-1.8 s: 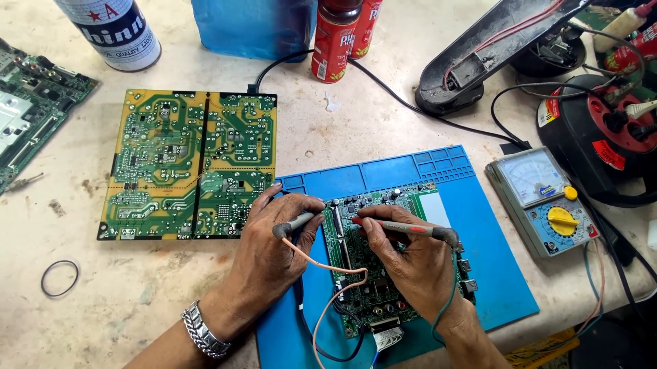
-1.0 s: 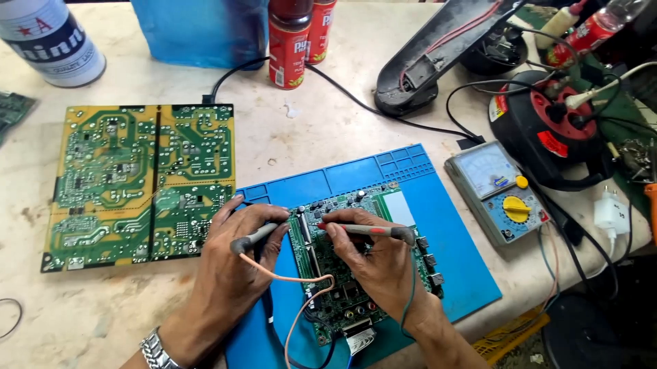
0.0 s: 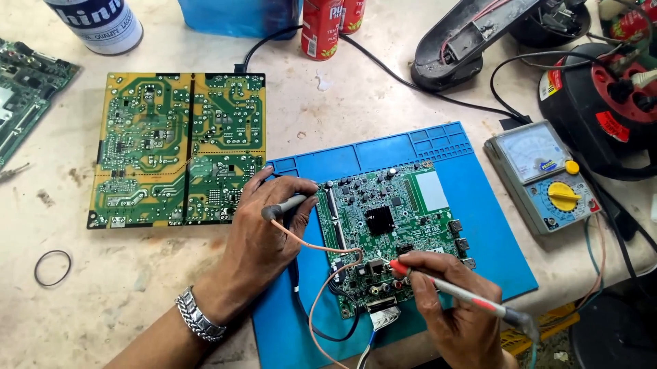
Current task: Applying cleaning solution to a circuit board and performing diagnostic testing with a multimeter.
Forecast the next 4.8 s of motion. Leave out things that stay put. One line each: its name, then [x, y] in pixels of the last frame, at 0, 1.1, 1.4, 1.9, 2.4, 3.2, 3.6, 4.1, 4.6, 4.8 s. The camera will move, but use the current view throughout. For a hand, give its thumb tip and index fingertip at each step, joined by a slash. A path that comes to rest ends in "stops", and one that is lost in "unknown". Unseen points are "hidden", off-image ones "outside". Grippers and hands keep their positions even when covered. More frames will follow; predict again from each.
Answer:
red-tipped multimeter probe with teal lead: [457, 292] [404, 274] [402, 273] [398, 274] [386, 280] [431, 307] [452, 308] [446, 303] [462, 290] [448, 289]
right hand: [415, 272]/[404, 255] [361, 279]/[356, 264] [363, 281]/[356, 258] [358, 279]/[352, 264] [361, 292]/[347, 266] [383, 296]/[370, 274] [407, 293]/[391, 275] [401, 294]/[387, 276] [416, 278]/[400, 276] [402, 279]/[389, 278]

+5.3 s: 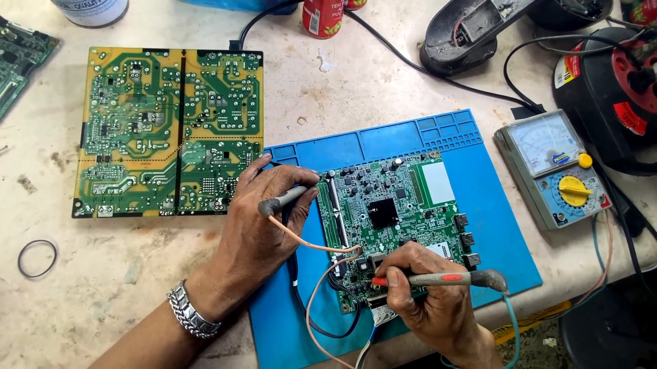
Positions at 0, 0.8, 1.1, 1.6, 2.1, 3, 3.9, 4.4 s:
red-tipped multimeter probe with teal lead: [436, 280] [425, 276] [423, 274] [501, 293] [493, 261] [468, 260] stops
right hand: [388, 274]/[380, 270] [382, 271]/[377, 273] [382, 269]/[379, 269] [455, 269]/[431, 269] [448, 248]/[427, 245] [423, 250]/[413, 247] stops

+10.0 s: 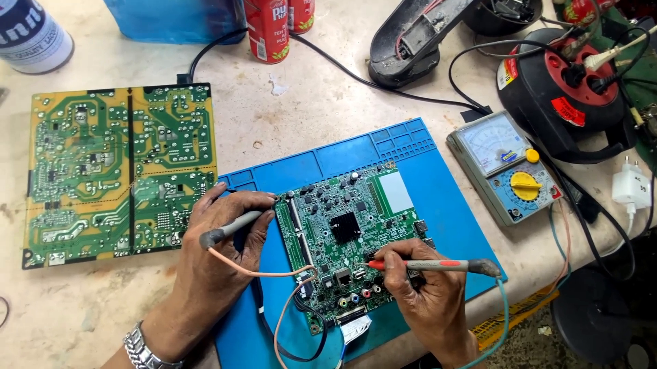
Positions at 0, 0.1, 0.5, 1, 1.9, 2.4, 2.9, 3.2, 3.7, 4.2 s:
red-tipped multimeter probe with teal lead: [432, 265] [433, 267] [431, 274] [417, 303] [412, 253] [413, 246] [409, 244] stops
right hand: [388, 258]/[380, 256] [390, 259]/[380, 257] [387, 263]/[376, 249] [377, 280]/[370, 254] [372, 245]/[366, 220] [371, 257]/[365, 249] [370, 259]/[366, 251] stops

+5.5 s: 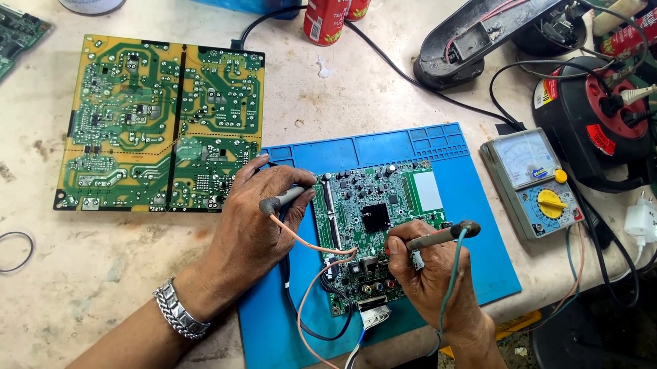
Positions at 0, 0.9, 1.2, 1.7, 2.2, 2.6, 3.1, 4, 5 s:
red-tipped multimeter probe with teal lead: [430, 240] [424, 240] [439, 235] [436, 234] [433, 233] [432, 234] [428, 231] [450, 234] [401, 286]
right hand: [392, 253]/[386, 243] [386, 251]/[382, 239] [397, 248]/[388, 239] [395, 247]/[388, 240] [393, 248]/[385, 242] [389, 250]/[384, 240] [387, 246]/[382, 235] [407, 235]/[393, 234] [370, 265]/[367, 218]

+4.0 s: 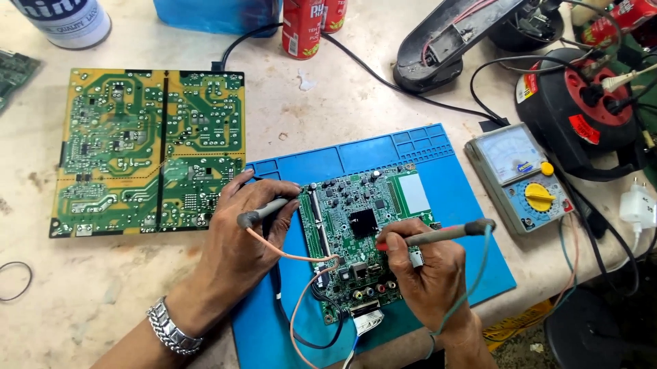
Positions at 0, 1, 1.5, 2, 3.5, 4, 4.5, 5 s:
gray multimeter probe with orange lead: [263, 213] [266, 212] [264, 211] [261, 216] [370, 243] [361, 245] [357, 239] [370, 284]
red-tipped multimeter probe with teal lead: [434, 237] [388, 292] [394, 291] [481, 281] [461, 266] [452, 268] [461, 268] [467, 273]
left hand: [296, 205]/[296, 193] [297, 206]/[295, 195] [296, 206]/[296, 194] [296, 207]/[299, 194] [360, 233]/[361, 237] [367, 232]/[355, 237] [345, 224]/[367, 228] [368, 260]/[378, 219]
right hand: [391, 241]/[379, 240] [358, 273]/[350, 226] [365, 270]/[358, 234] [458, 244]/[462, 216] [444, 244]/[445, 227] [429, 258]/[434, 234] [441, 245]/[444, 228] [449, 243]/[449, 225]

